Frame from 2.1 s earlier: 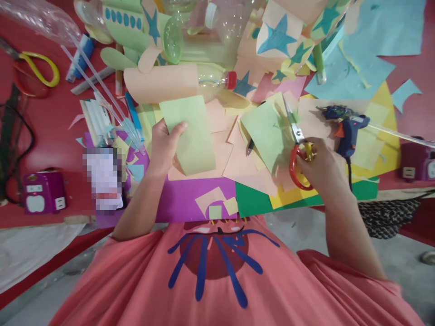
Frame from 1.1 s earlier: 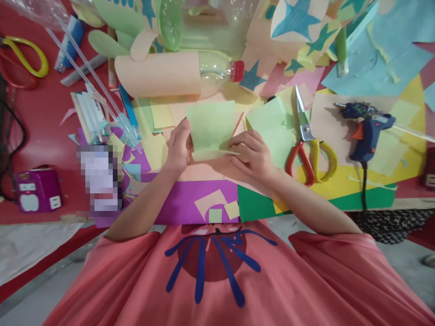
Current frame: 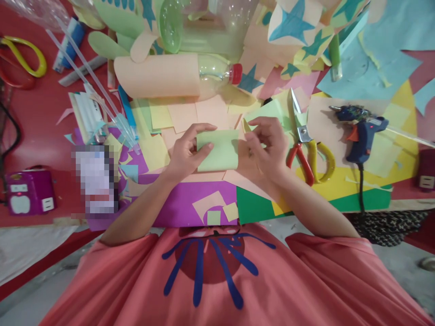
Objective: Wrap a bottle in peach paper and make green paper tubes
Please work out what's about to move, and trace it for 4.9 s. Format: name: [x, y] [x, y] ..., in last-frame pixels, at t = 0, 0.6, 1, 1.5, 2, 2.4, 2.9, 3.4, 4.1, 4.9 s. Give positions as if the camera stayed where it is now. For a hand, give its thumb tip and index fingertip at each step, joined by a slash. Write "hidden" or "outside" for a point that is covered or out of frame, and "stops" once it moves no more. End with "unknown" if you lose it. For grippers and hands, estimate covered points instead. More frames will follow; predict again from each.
light green paper sheet: [218, 150] [213, 147] [220, 155] [221, 155] [221, 155] [222, 156] [222, 156] [222, 156] [223, 155] [221, 160]
left hand: [217, 144]/[213, 131] [213, 143]/[209, 129] [214, 145]/[216, 138] [213, 143]/[216, 139] [215, 142]/[217, 138] [214, 142]/[220, 140] [214, 142]/[221, 139] [215, 142]/[218, 139] [213, 139]/[217, 136] [215, 146]/[221, 146]
right hand: [245, 131]/[246, 133] [247, 135]/[239, 136] [225, 142]/[230, 146] [228, 140]/[233, 149] [228, 140]/[235, 150] [228, 141]/[235, 149] [229, 140]/[235, 149] [229, 140]/[235, 150] [231, 139]/[235, 149] [227, 146]/[230, 152]

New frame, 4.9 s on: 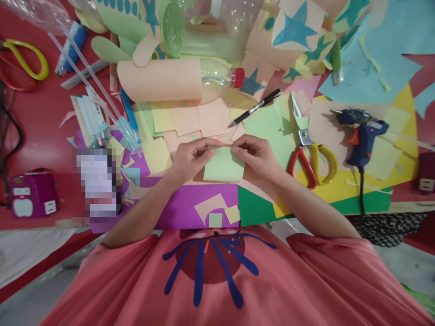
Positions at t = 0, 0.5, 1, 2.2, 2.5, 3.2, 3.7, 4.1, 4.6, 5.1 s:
light green paper sheet: [224, 164] [232, 147] [221, 142] [227, 135] stops
left hand: [218, 150]/[224, 149] [218, 159]/[221, 130] [205, 137]/[197, 116] [211, 139]/[207, 138] [210, 139]/[209, 136] [210, 143]/[212, 126] [209, 145]/[211, 120] [213, 152]/[210, 117] [215, 156]/[211, 115] [210, 144]/[215, 142]
right hand: [230, 149]/[232, 155] [246, 133]/[247, 143] [238, 139]/[244, 149] [246, 132]/[251, 146] [245, 133]/[249, 145] [247, 132]/[251, 144] [248, 131]/[251, 144] [250, 129]/[251, 141] stops

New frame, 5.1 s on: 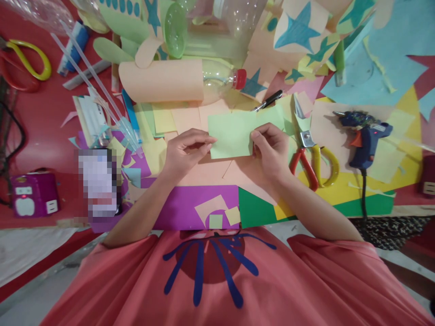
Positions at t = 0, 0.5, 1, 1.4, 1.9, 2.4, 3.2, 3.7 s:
light green paper sheet: [230, 135] [231, 129] [231, 135] [235, 143] [230, 147] [225, 140] [217, 138] [217, 136]
left hand: [211, 145]/[216, 143] [213, 148]/[215, 135] [209, 147]/[209, 124] [214, 146]/[213, 161] [217, 152]/[219, 151] [215, 149]/[219, 140] [210, 146]/[213, 136] [212, 151]/[214, 133]
right hand: [251, 130]/[253, 142] [254, 131]/[252, 143] [243, 139]/[253, 148] [254, 131]/[256, 147] [248, 135]/[249, 142] [279, 143]/[277, 138] [311, 161]/[313, 146] unknown

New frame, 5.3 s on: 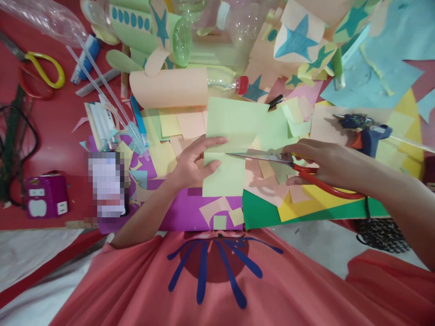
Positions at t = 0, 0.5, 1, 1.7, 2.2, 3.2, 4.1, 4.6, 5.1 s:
light green paper sheet: [228, 148] [228, 147] [228, 147] [230, 148] [232, 149] [234, 150] [234, 152] [220, 126] [227, 137]
light green paper half: hidden hidden hidden hidden hidden hidden hidden [219, 159] [225, 139]
scissors with red and yellow handles: hidden hidden [295, 164] [294, 166] [290, 167] [284, 169] [280, 171] [297, 155] [304, 148]
left hand: [222, 165]/[227, 142] [221, 164]/[228, 142] [221, 164]/[228, 142] [222, 164]/[227, 140] [223, 166]/[228, 143] [225, 167]/[232, 144] [230, 169]/[236, 146] [219, 153]/[222, 132] [216, 146]/[212, 132]

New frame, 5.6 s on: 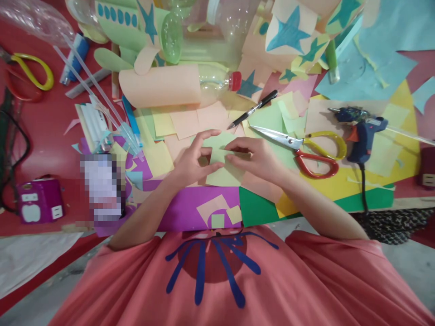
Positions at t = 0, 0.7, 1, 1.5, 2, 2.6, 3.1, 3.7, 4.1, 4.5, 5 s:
light green paper sheet: [221, 150] [221, 160] [222, 159] [221, 154] [223, 152] [223, 152] [223, 155] [222, 145] [223, 149] stops
left hand: [225, 166]/[219, 134] [219, 152]/[220, 148] [220, 153]/[223, 148] [218, 154]/[224, 151] [223, 154]/[224, 148] [221, 153]/[222, 152] [228, 157]/[223, 157] [213, 148]/[210, 146] [221, 150]/[220, 149] stops
right hand: [226, 155]/[226, 157] [225, 155]/[223, 151] [233, 149]/[227, 148] [229, 148]/[226, 152] [227, 153]/[224, 150] [228, 151]/[226, 157] [227, 155]/[222, 159] [233, 146]/[229, 146] [229, 151]/[226, 150] stops

